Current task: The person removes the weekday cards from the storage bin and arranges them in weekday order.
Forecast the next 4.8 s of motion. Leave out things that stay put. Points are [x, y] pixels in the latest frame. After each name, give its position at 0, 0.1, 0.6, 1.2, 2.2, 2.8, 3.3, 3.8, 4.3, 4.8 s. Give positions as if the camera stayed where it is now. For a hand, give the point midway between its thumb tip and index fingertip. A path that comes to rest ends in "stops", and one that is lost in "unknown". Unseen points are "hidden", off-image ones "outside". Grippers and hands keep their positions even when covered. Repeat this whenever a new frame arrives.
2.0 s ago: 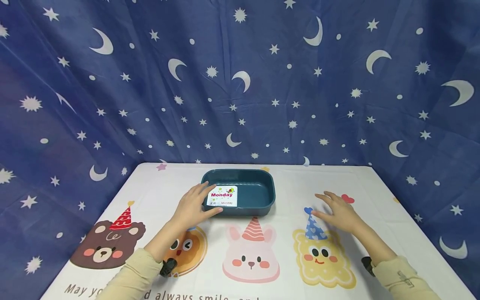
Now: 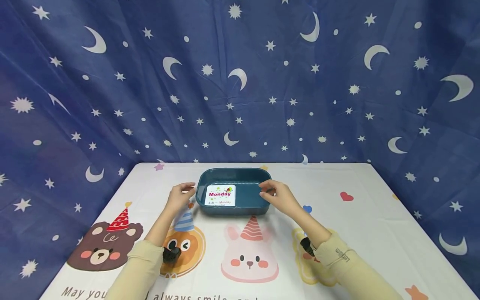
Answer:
right hand: [259, 191] [256, 190] [242, 184] [235, 182] [234, 190] [232, 188] [229, 188] [233, 188] [234, 188] [236, 184]

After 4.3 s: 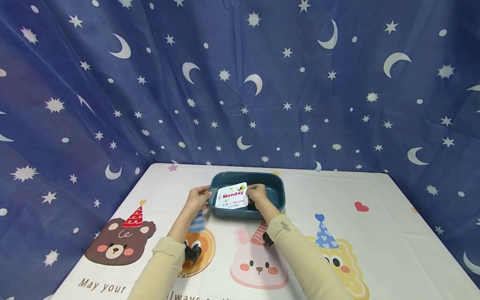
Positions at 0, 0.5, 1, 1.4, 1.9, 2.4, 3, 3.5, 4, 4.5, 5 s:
white Monday card: [232, 196] [235, 193] [241, 191] [251, 191] [264, 194] [280, 193] [294, 192] [302, 185] [301, 192] stops
right hand: [246, 191] [248, 188] [254, 186] [263, 186] [278, 189] [293, 190] [307, 187] [315, 184] [314, 189] [307, 192] [306, 194]

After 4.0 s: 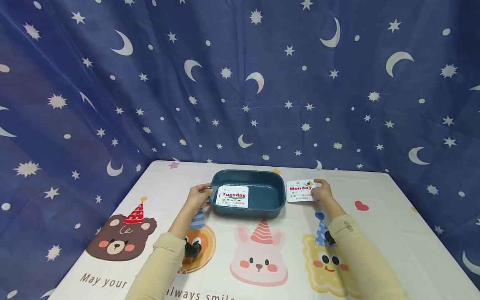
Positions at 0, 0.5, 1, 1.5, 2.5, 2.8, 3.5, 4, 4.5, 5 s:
right hand: [314, 188] [307, 191] [306, 193] [309, 192] [300, 175] [290, 173] [262, 181] [253, 184] [250, 190] [249, 194]

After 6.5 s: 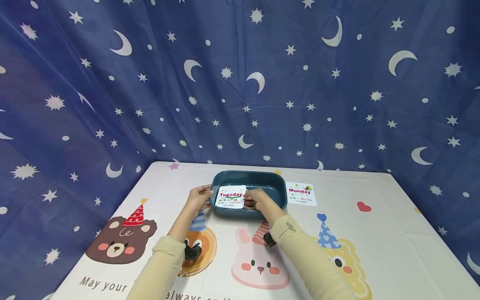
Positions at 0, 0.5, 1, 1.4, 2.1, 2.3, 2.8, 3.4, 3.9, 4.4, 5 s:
white Tuesday card: [231, 197] [230, 195] [232, 191] [235, 189] [243, 192] [246, 194] [263, 197] [274, 200] [293, 200] [309, 207] [329, 212]
right hand: [243, 195] [240, 196] [242, 194] [246, 190] [254, 192] [258, 193] [273, 197] [284, 199] [304, 201] [320, 209] [341, 212]

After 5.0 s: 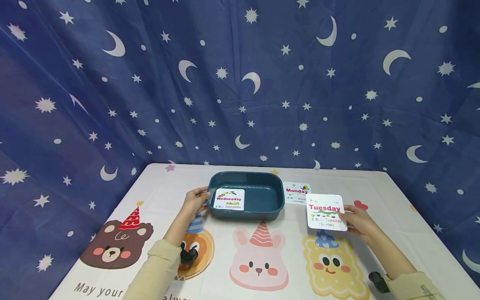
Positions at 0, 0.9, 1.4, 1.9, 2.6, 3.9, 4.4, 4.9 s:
white Tuesday card: [326, 212] [337, 200] [333, 194] [332, 194] stops
right hand: [338, 211] [350, 200] [347, 193] [344, 194] [340, 197] [341, 198] [343, 196] [336, 189]

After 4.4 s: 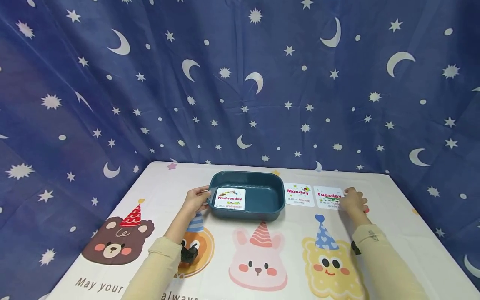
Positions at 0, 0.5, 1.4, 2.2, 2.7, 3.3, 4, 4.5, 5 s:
right hand: [344, 198] [338, 190] [318, 189] [288, 184] [268, 184] [253, 187] [247, 193] [245, 195] unknown

